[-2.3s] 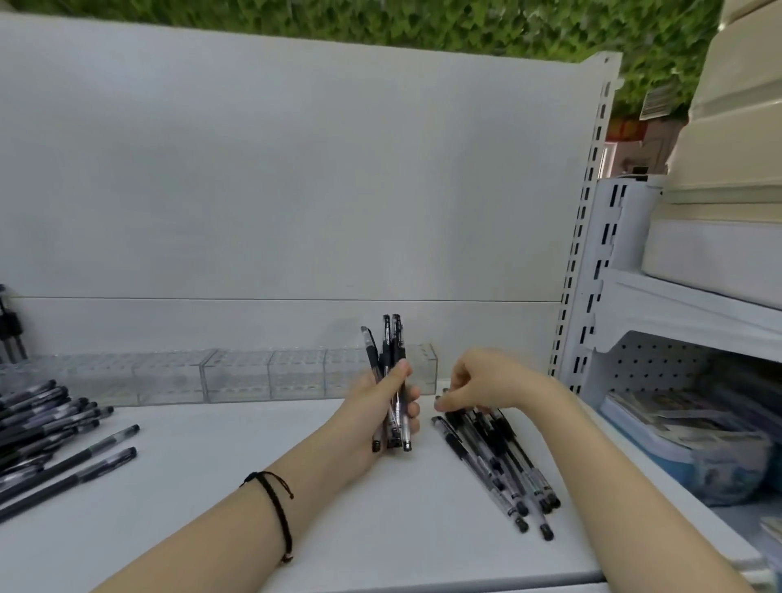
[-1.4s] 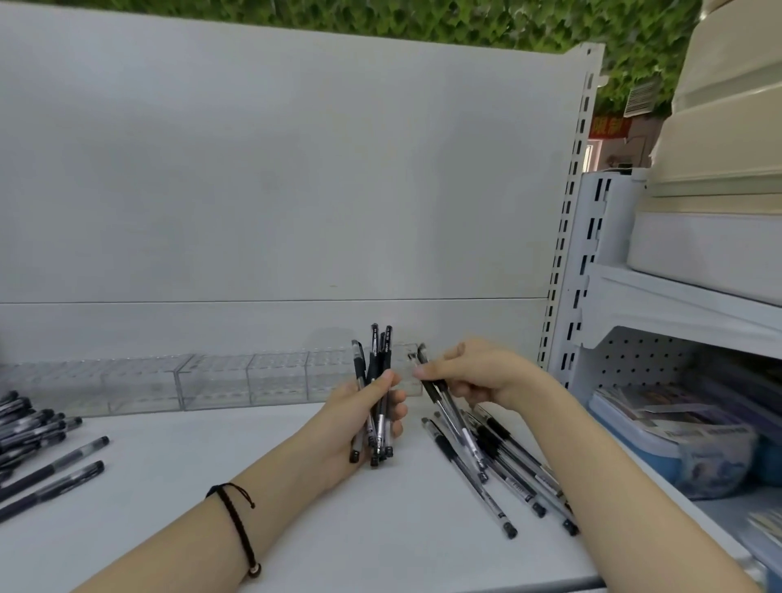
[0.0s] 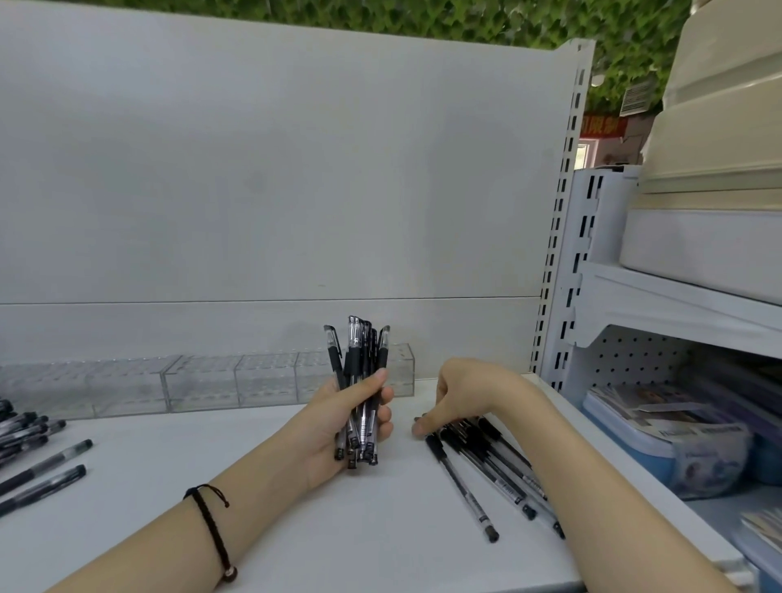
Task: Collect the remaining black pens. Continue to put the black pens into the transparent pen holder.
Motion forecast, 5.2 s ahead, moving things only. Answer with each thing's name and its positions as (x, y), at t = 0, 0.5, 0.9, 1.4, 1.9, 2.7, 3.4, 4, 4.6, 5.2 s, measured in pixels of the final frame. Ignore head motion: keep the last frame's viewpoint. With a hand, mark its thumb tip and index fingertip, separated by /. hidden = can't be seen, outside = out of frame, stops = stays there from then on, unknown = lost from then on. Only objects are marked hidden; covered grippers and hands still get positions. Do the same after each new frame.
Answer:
bunch of black pens: (359, 391) (351, 387) (366, 397) (375, 399) (368, 390) (361, 376) (125, 338) outside outside outside
few black pens: (470, 474) (461, 455) (419, 414) (389, 403) hidden hidden hidden hidden hidden hidden
left hand: (394, 373)/(386, 379) (384, 370)/(392, 369) (400, 386)/(414, 395) (426, 407)/(410, 398) (411, 385)/(408, 386) (400, 398)/(390, 393) (119, 380)/(103, 374) outside outside outside
right hand: (408, 431)/(443, 412) (396, 419)/(422, 406) (388, 350)/(413, 360) (378, 335)/(389, 349) (380, 322)/(385, 328) (392, 307)/(387, 335) (205, 368)/(210, 332) (9, 330)/(34, 301) outside outside

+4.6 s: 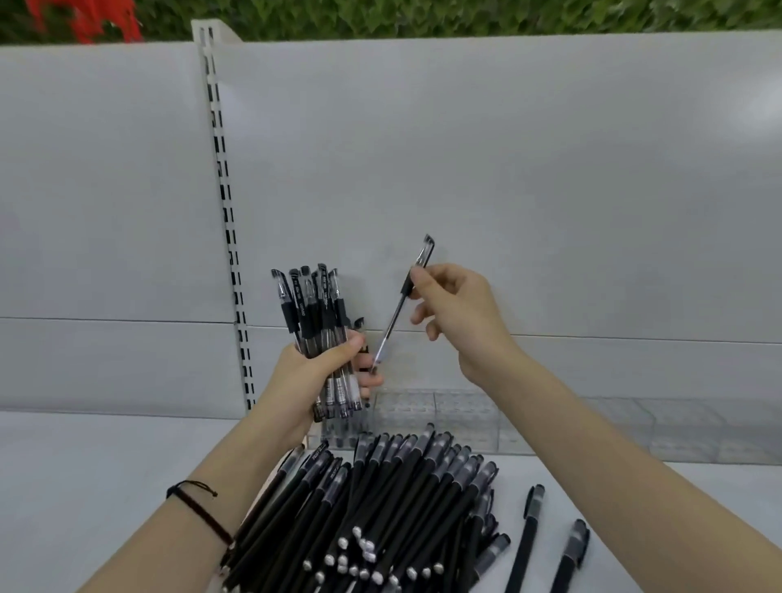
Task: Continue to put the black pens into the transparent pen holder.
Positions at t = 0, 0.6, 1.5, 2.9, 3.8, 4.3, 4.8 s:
bunch of black pens: (323, 340) (300, 330) (303, 329) (310, 336) (307, 341) (326, 347) (304, 334)
black pen: (401, 304) (375, 342) (366, 379) hidden hidden hidden hidden
black pen: hidden hidden (339, 316) (384, 362) hidden hidden hidden
black pen: hidden hidden hidden (344, 317) (379, 364) hidden hidden
black pen: hidden hidden hidden hidden (338, 328) (366, 340) (400, 315)
left hand: (365, 339)/(369, 341) (338, 326)/(338, 326) (342, 328)/(347, 321) (354, 336)/(358, 335) (346, 336)/(348, 335) (366, 352)/(368, 348) (339, 333)/(342, 320)
right hand: (414, 271)/(410, 284) (376, 317)/(383, 325) (380, 362)/(382, 376) (380, 345)/(389, 362) (378, 351)/(379, 363) (379, 300)/(379, 316) (416, 280)/(423, 293)

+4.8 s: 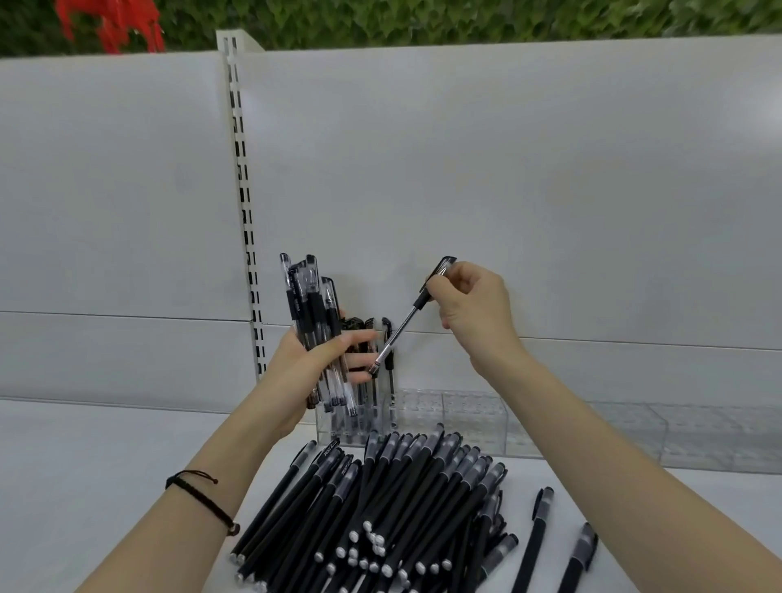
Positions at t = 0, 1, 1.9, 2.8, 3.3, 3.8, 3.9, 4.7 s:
black pen: (412, 315) (397, 355) hidden hidden hidden hidden hidden hidden
black pen: hidden hidden (402, 333) (395, 370) hidden hidden hidden hidden
black pen: hidden hidden hidden hidden (354, 337) (405, 322) (427, 315) (407, 365)
left hand: (351, 332)/(354, 320) (344, 328)/(349, 320) (343, 332)/(356, 325) (351, 328)/(361, 327) (360, 336)/(369, 335) (356, 330)/(370, 322) (342, 324)/(355, 314) (361, 328)/(366, 339)
right hand: (428, 281)/(435, 294) (397, 323)/(396, 327) (416, 279)/(415, 292) (385, 322)/(397, 327) (384, 336)/(404, 319) (427, 269)/(420, 284) (450, 257)/(441, 274) (396, 319)/(406, 307)

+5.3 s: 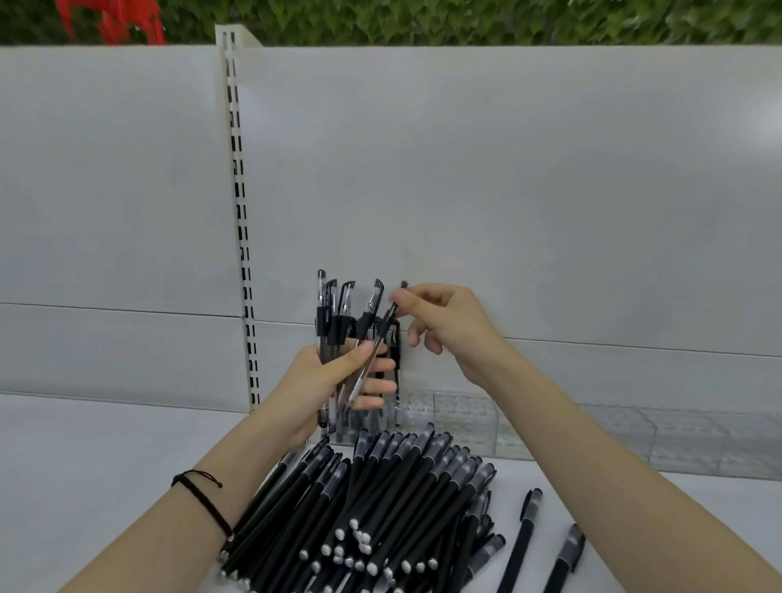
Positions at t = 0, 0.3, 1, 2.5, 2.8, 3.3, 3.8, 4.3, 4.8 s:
bunch of black pens: (340, 345) (314, 330) (330, 344) (333, 342) (343, 347) (356, 354) (336, 347) (339, 347) (363, 361)
black pen: (378, 342) (413, 328) (406, 343) hidden hidden hidden hidden hidden hidden
black pen: hidden hidden (350, 332) (404, 341) (399, 372) hidden hidden hidden hidden
black pen: hidden hidden hidden hidden (358, 347) (377, 356) (436, 321) (418, 351) (414, 372)
left hand: (370, 341)/(384, 346) (344, 324)/(360, 334) (357, 329)/(358, 341) (362, 334)/(346, 352) (366, 334)/(375, 344) (380, 343)/(398, 358) (357, 334)/(363, 361) (352, 327)/(368, 352) (381, 346)/(394, 361)
right hand: (398, 287)/(396, 300) (420, 281)/(423, 288) (407, 296)/(411, 303) (409, 295)/(412, 303) (393, 333)/(409, 345) (395, 310)/(398, 313) (448, 268)/(451, 271) (421, 311)/(424, 310) (412, 316)/(414, 321)

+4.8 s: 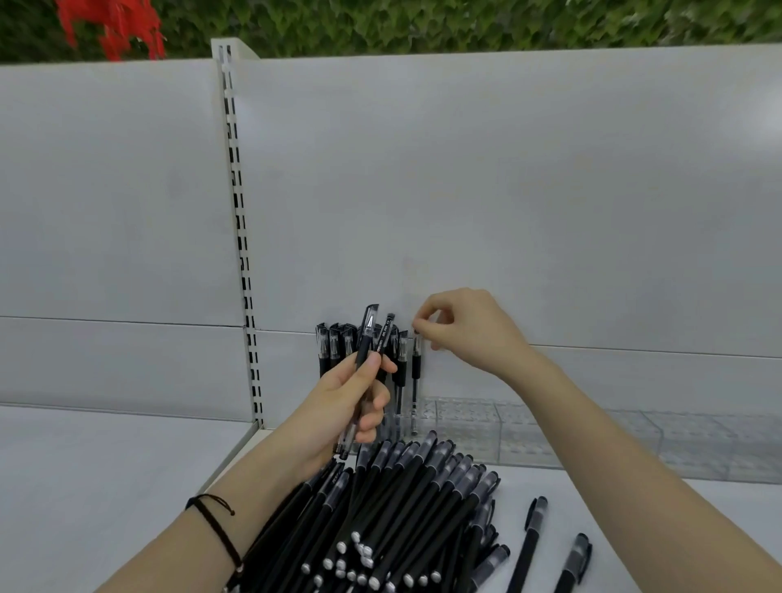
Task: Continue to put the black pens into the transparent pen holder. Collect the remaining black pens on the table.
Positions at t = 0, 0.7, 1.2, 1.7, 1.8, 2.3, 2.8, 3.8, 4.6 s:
black pen: (373, 364) (415, 332) (417, 368) hidden hidden hidden hidden hidden hidden
black pen: hidden (363, 380) (361, 377) (376, 387) (379, 393) (414, 348) (428, 349) hidden hidden
left hand: (381, 354)/(394, 369) (371, 347)/(393, 385) (369, 350)/(388, 374) (382, 359)/(401, 378) (391, 366)/(409, 381) (392, 368)/(405, 387) (385, 445)/(376, 445) (485, 465)/(465, 458) outside
right hand: (412, 323)/(414, 327) (440, 266)/(434, 276) (414, 309)/(416, 313) (398, 305)/(406, 320) (396, 317)/(402, 327) (437, 275)/(445, 280) (425, 298)/(434, 299) (572, 459)/(557, 421) outside

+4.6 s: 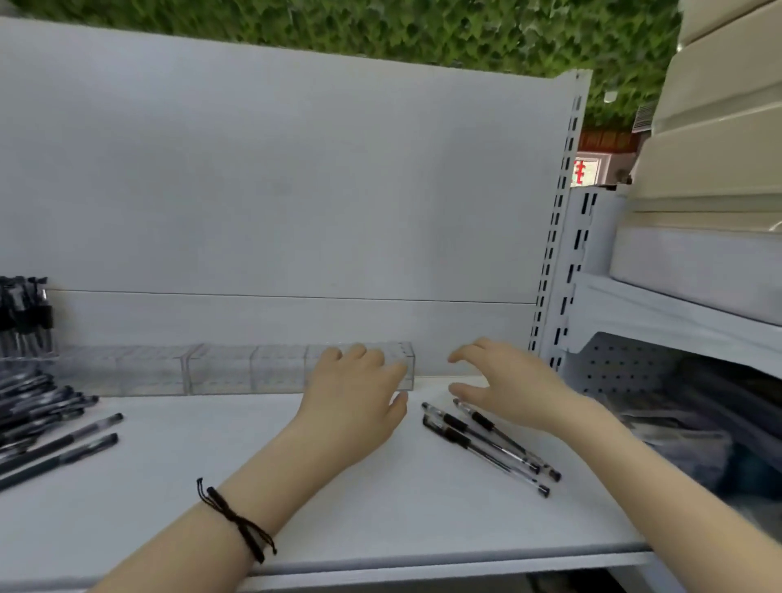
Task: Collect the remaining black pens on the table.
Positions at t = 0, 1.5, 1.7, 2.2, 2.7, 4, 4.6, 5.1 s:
bunch of black pens: (483, 449) (453, 405) (447, 393) (417, 389) (402, 388) (15, 304) (9, 321) outside
black pen: (506, 439) (506, 439) (506, 439) (506, 439) (478, 412) hidden (4, 312) (47, 287)
left hand: (404, 382)/(396, 369) (408, 368)/(423, 378) (449, 379)/(465, 384) (428, 377)/(443, 378) (417, 371)/(429, 380) (2, 312)/(10, 319) outside outside
right hand: (446, 381)/(442, 353) (424, 365)/(435, 371) (428, 345)/(438, 353) (447, 353)/(465, 366) (442, 359)/(449, 367) (89, 341)/(122, 326) (10, 288)/(16, 298) (54, 243)/(51, 248)

